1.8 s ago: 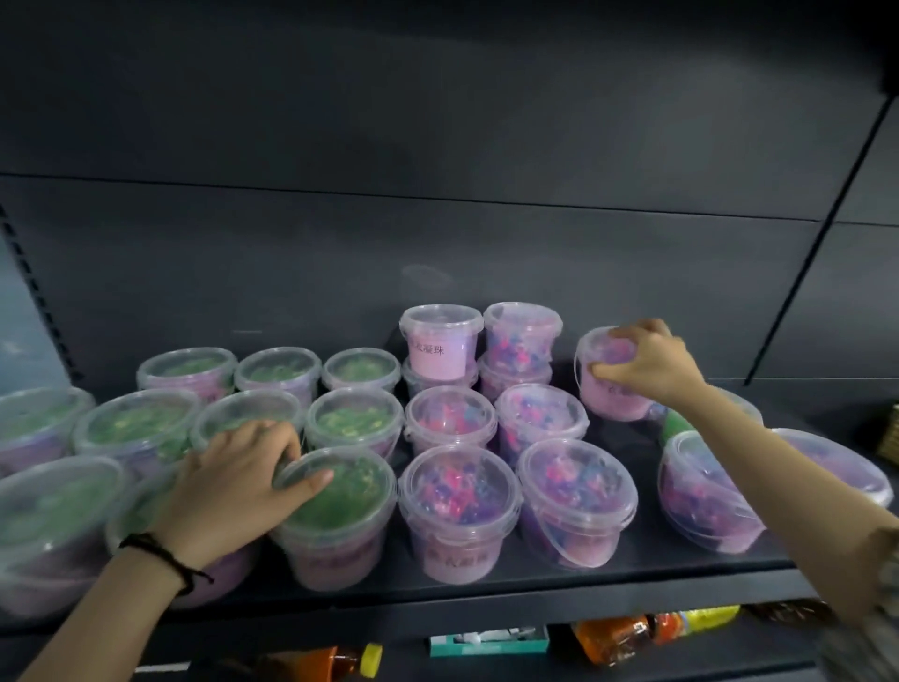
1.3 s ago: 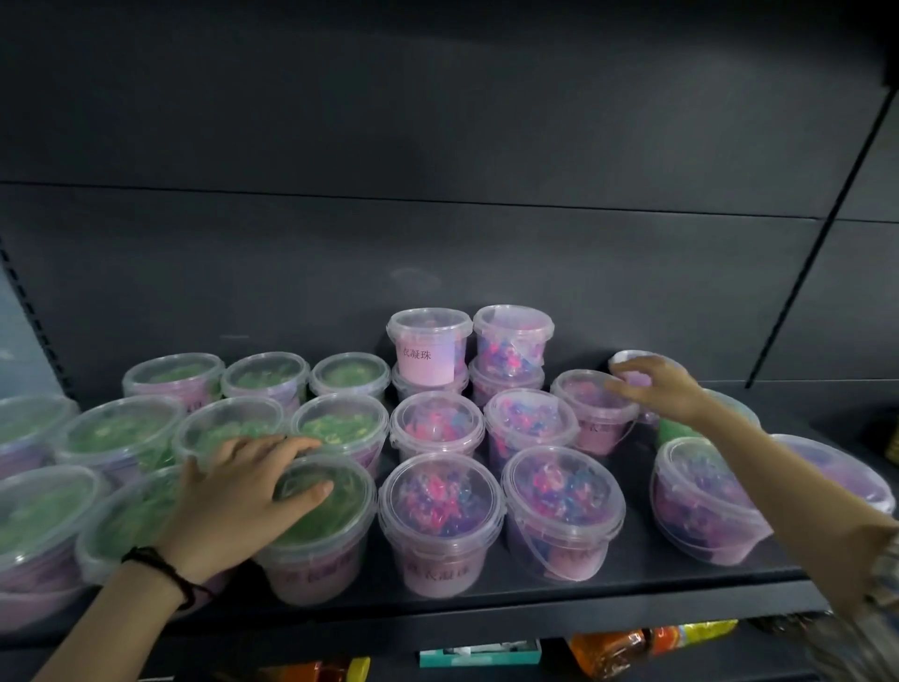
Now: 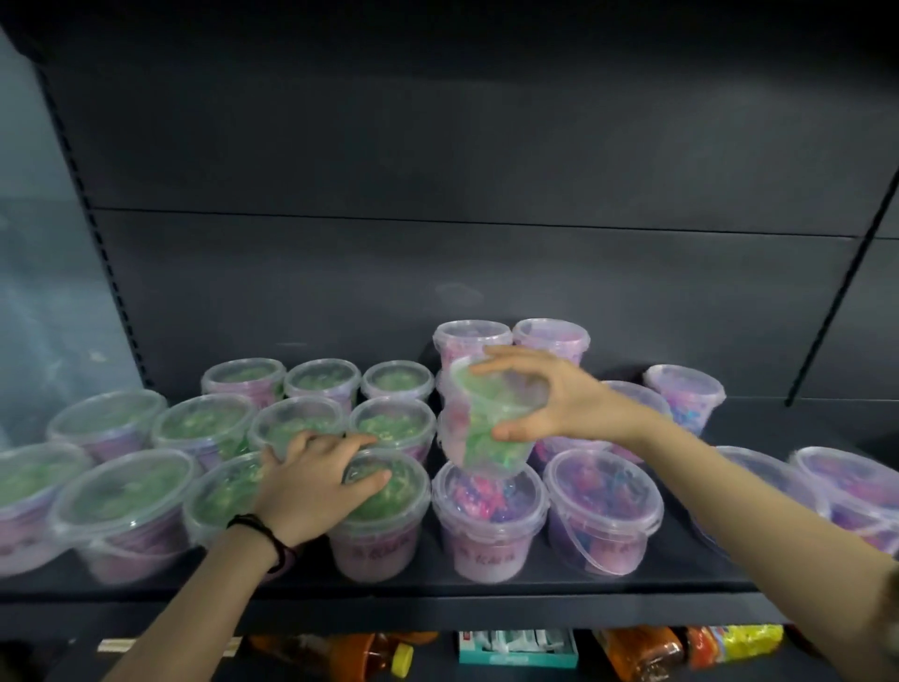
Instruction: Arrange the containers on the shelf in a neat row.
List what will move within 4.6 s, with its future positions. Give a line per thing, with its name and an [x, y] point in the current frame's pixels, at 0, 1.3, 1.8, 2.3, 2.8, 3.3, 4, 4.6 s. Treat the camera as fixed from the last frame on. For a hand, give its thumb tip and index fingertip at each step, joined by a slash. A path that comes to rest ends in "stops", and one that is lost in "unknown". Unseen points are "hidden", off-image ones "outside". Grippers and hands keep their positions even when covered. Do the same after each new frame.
tub of green pods: [490, 416] [230, 438] outside outside [6, 509] outside outside outside
tub of green pods: [28, 503] [28, 503] [28, 503] [81, 445] [94, 423] [104, 427] stops
tub of green pods: [126, 513] [126, 513] [126, 513] [126, 513] [126, 513] [105, 516] [81, 514] [103, 513]
left hand: [389, 471]/[380, 438] [244, 492]/[204, 359] outside outside [11, 567]/outside outside outside [80, 547]/[123, 498]
right hand: [495, 439]/[469, 378] [230, 475]/[281, 381] outside [70, 458]/[67, 441] [95, 426]/[91, 419] [52, 539]/[82, 468] [66, 479]/[156, 433] [195, 549]/[232, 460]

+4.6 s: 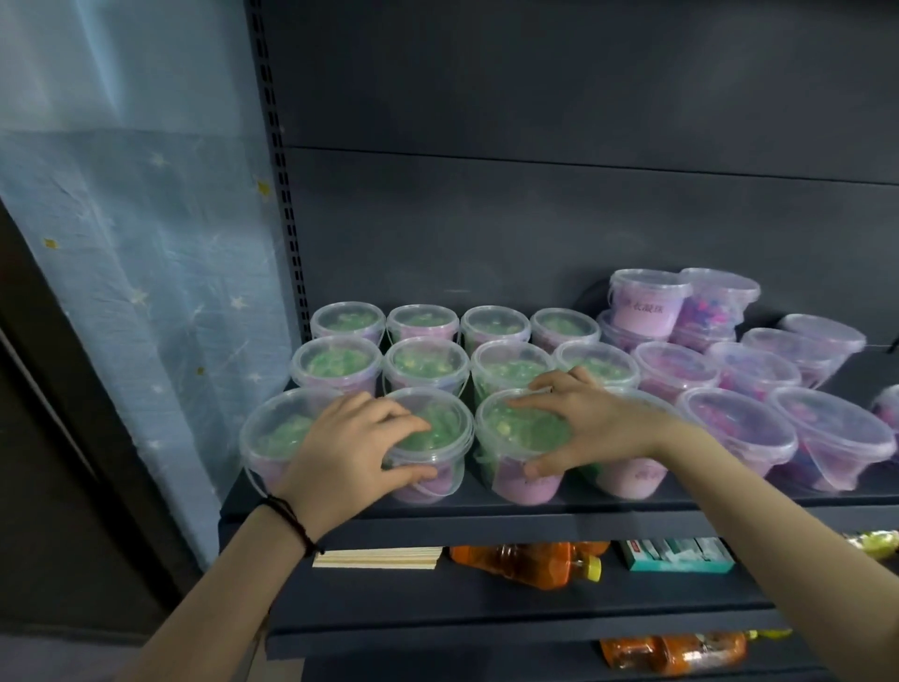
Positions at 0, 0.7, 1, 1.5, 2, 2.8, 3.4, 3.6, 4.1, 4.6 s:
tub of pink and blue pods: [646, 302] [646, 302] [646, 302] [646, 302] [646, 302] [646, 302] [646, 302] [646, 302] [651, 304] [734, 303]
tub of green pods: [336, 367] [336, 367] [336, 367] [336, 367] [336, 367] [336, 367] [349, 363] [361, 356] [383, 363] [383, 363]
tub of green pods: [632, 450] [632, 450] [632, 450] [637, 442] stops
left hand: [433, 471]/[423, 431] [518, 469]/[520, 424] [528, 462]/[522, 424] [533, 458]/[529, 421] [637, 460]/[625, 406] [545, 397]/[525, 372] [384, 373]/[372, 350] [402, 366]/[384, 347] [724, 435]/[677, 376] [766, 427]/[695, 375]
right hand: [525, 473]/[502, 398] [503, 394]/[494, 354] [513, 355]/[508, 344] [641, 458]/[586, 403] [591, 388]/[560, 353] [524, 361]/[506, 343] [507, 383]/[482, 355] [532, 369]/[511, 346] [647, 311]/[661, 271] [748, 301]/[741, 276]

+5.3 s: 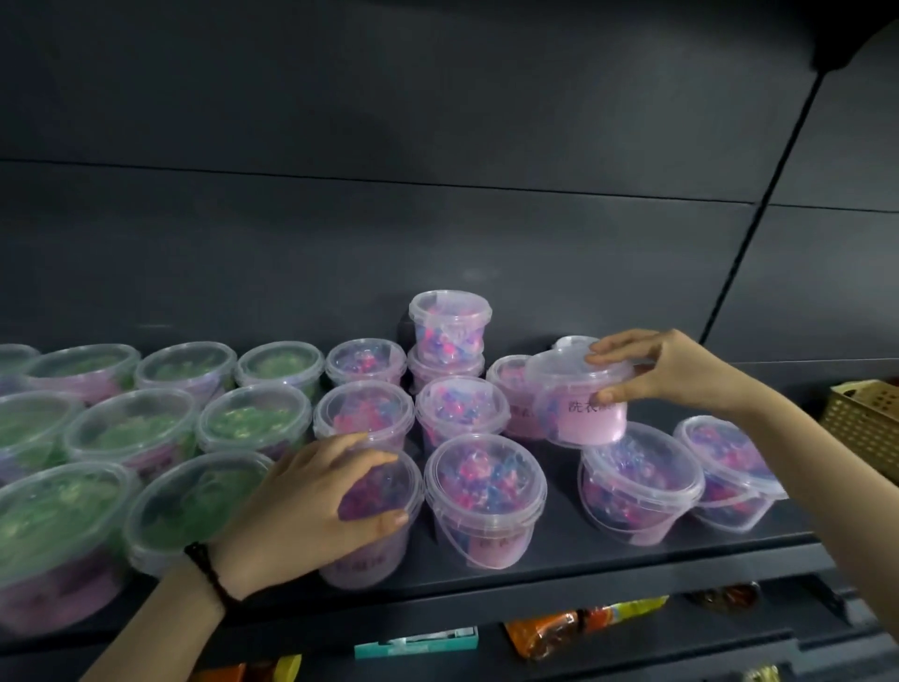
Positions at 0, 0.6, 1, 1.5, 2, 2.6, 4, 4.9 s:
tub of pink and blue pods: [582, 397] [547, 415] [554, 419] [552, 409] stops
tub of pink and blue pods: [449, 325] [449, 325] [449, 325] [449, 325] [449, 325] [449, 325] [536, 328] [690, 484]
tub of pink and blue pods: [638, 482] [638, 482] [638, 482] [606, 493] [596, 490] stops
tub of pink and blue pods: [728, 471] [728, 471] [728, 471] [728, 471] [737, 476] [662, 436] [646, 404] [646, 404]
left hand: [401, 522]/[403, 450] [403, 520]/[403, 451] [406, 522]/[405, 443] [482, 531]/[473, 472] [495, 522]/[470, 483] [504, 519]/[473, 480] [499, 523]/[477, 459] [509, 531]/[477, 461]
right hand: [598, 408]/[584, 367] [554, 438]/[549, 389] [561, 431]/[552, 402] [616, 500]/[590, 432] [678, 435]/[686, 409] [621, 437]/[645, 414] [523, 330]/[551, 288] [738, 530]/[751, 464]

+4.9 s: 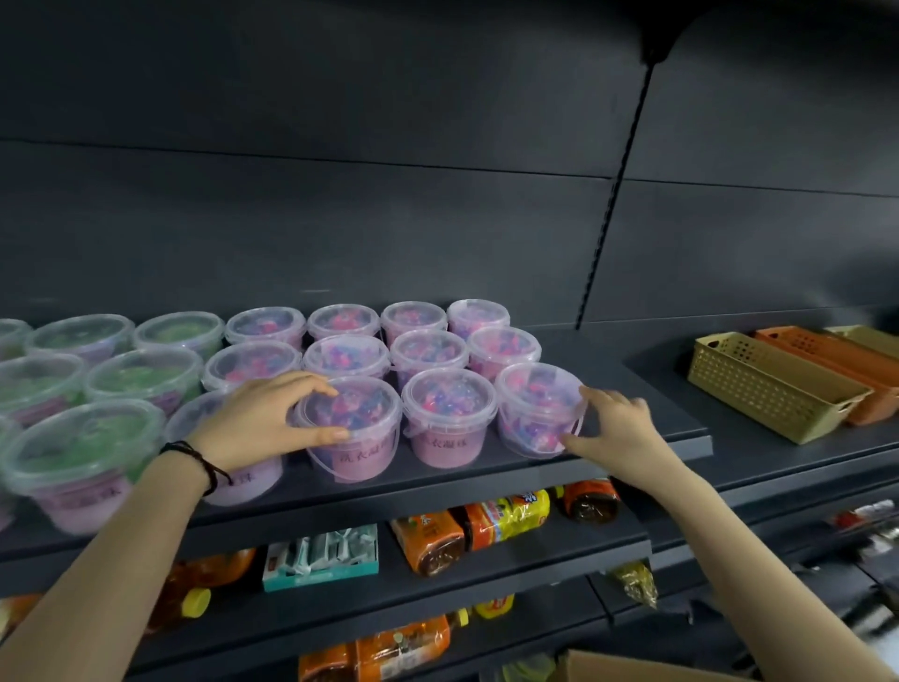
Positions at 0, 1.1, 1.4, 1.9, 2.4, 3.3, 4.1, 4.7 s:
left hand: [346, 434]/[343, 393] [273, 440]/[262, 404] [346, 452]/[338, 407] [364, 446]/[332, 429] [351, 453]/[322, 429] [351, 446]/[319, 426] [352, 445]/[328, 420] [377, 424]/[373, 372]
right hand: [556, 434]/[576, 386] [460, 421]/[446, 391] [456, 427]/[443, 401] [434, 387]/[427, 383] [333, 338]/[333, 320] [318, 370]/[324, 341] [332, 370]/[357, 337] [407, 366]/[433, 350]

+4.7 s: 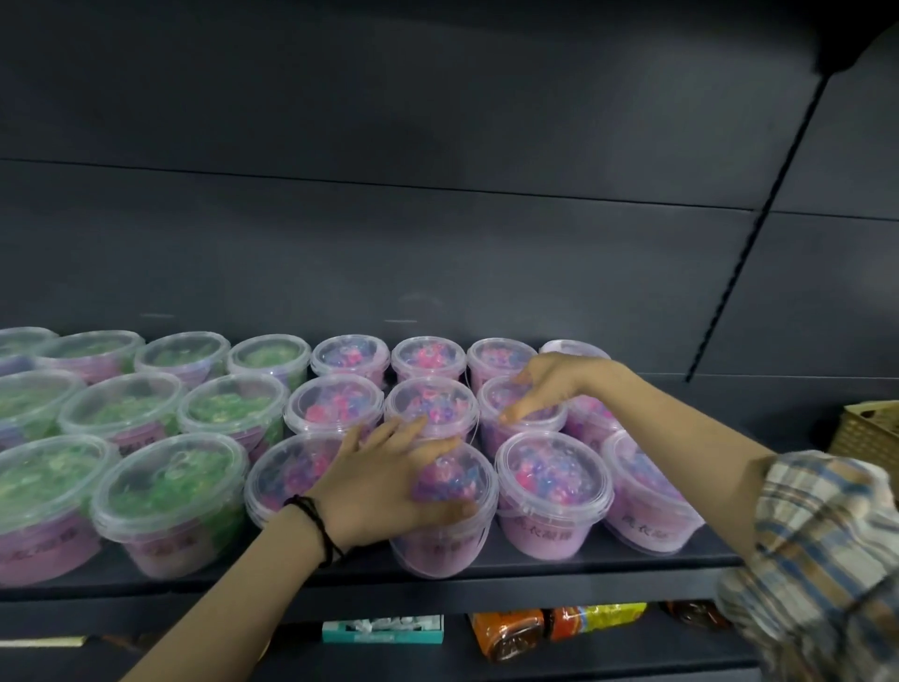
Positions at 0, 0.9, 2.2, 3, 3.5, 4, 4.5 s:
tub of pink and blue pods: [442, 506] [425, 497] stops
left hand: [472, 513]/[462, 432] [384, 427]/[394, 391] [361, 369]/[362, 355] [366, 356]/[373, 360] [450, 405]/[444, 361] [495, 415]/[509, 393] [492, 428]/[513, 402]
right hand: [498, 423]/[524, 400] [425, 380]/[436, 352] [401, 368]/[422, 351] [452, 318]/[481, 340] [484, 373]/[499, 348] [472, 363]/[503, 350] [498, 369]/[499, 339]

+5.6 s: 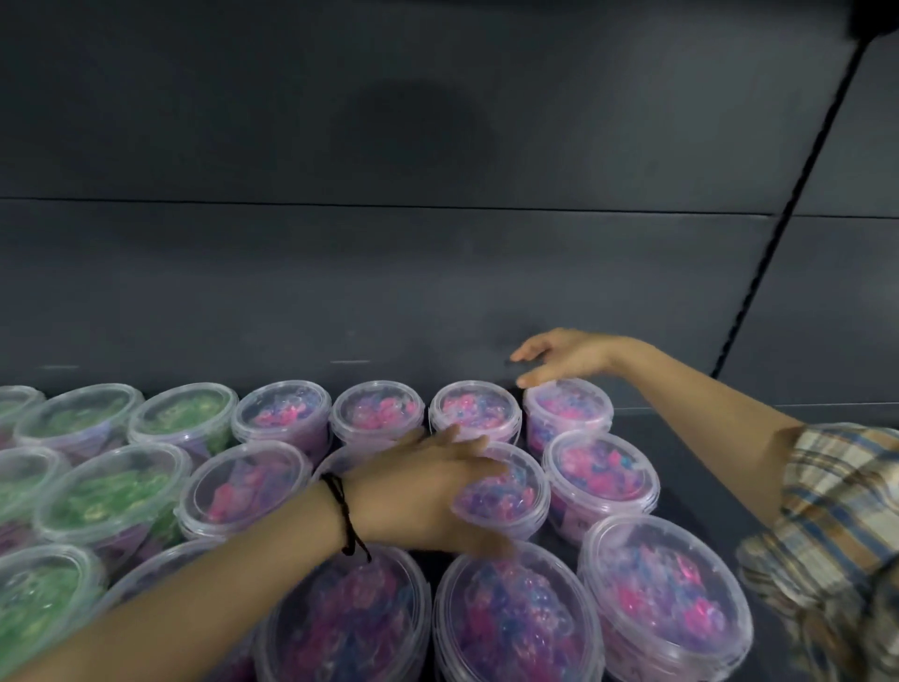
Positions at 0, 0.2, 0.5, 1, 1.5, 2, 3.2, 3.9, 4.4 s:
tub of pink and blue pods: [660, 598] [660, 598] [660, 598] [660, 598] [660, 598] [660, 598] [660, 598] [637, 558] [643, 575]
tub of pink and blue pods: [598, 481] [598, 481] [598, 481] [598, 481] [598, 481] [613, 478] [603, 498] stops
tub of pink and blue pods: [344, 622] [344, 622] [344, 622] [344, 622] [344, 622] [344, 622] [353, 640] stops
left hand: [505, 555]/[511, 466] [539, 610]/[544, 473] [532, 597]/[536, 472] [536, 588]/[533, 464] [550, 590]/[532, 465] [547, 589]/[529, 466] [396, 628]/[406, 501] outside/[309, 556] outside/[309, 567]
right hand: [516, 382]/[509, 359] [554, 424]/[540, 388] [549, 419]/[539, 389] [538, 419]/[544, 380] [549, 427]/[534, 393] [635, 487]/[607, 442] [644, 499]/[630, 478] [636, 669]/[720, 546] outside/[707, 569]

